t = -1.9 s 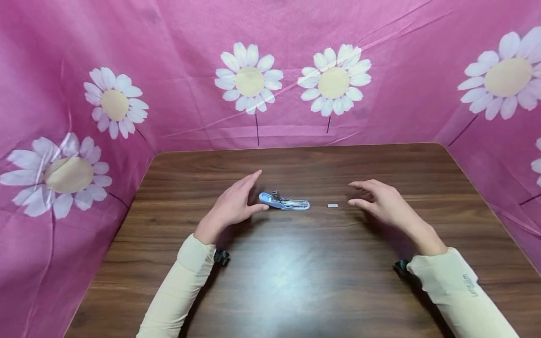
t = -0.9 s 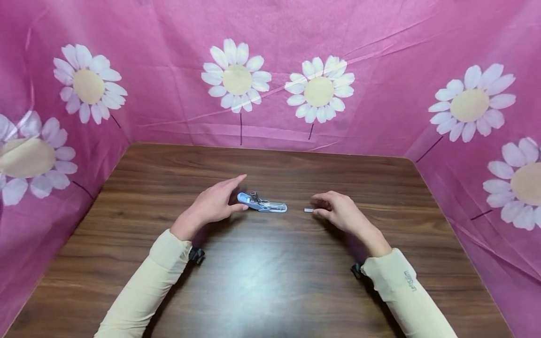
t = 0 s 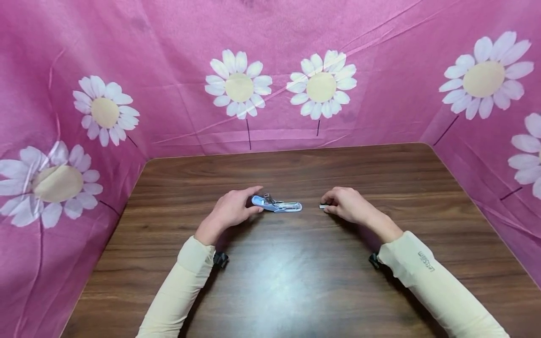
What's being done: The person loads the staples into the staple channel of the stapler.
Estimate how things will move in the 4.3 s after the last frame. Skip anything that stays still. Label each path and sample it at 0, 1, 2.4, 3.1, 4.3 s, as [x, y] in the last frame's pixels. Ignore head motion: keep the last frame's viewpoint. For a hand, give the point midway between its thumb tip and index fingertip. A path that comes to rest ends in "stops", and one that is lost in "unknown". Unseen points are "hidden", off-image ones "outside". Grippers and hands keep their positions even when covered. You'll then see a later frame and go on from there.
silver strip of staples: [324, 207] [319, 203] [300, 200] [291, 202] [290, 202]
right hand: [330, 208] [327, 205] [303, 201] [296, 203] [295, 203]

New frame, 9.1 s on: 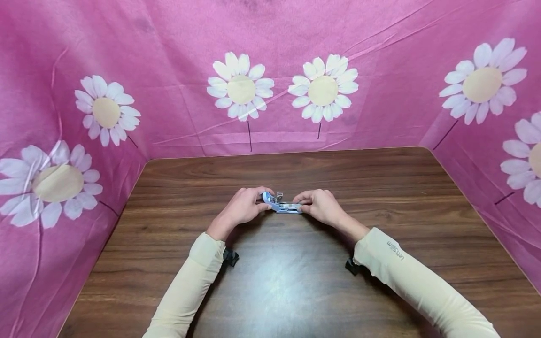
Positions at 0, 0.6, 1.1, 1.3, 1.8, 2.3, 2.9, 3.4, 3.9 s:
small light blue stapler: [281, 205] [284, 205] [286, 205] [287, 205] [289, 204] [291, 205] stops
left hand: [278, 202] [283, 200] [286, 203] [287, 204] [293, 205] [292, 211] stops

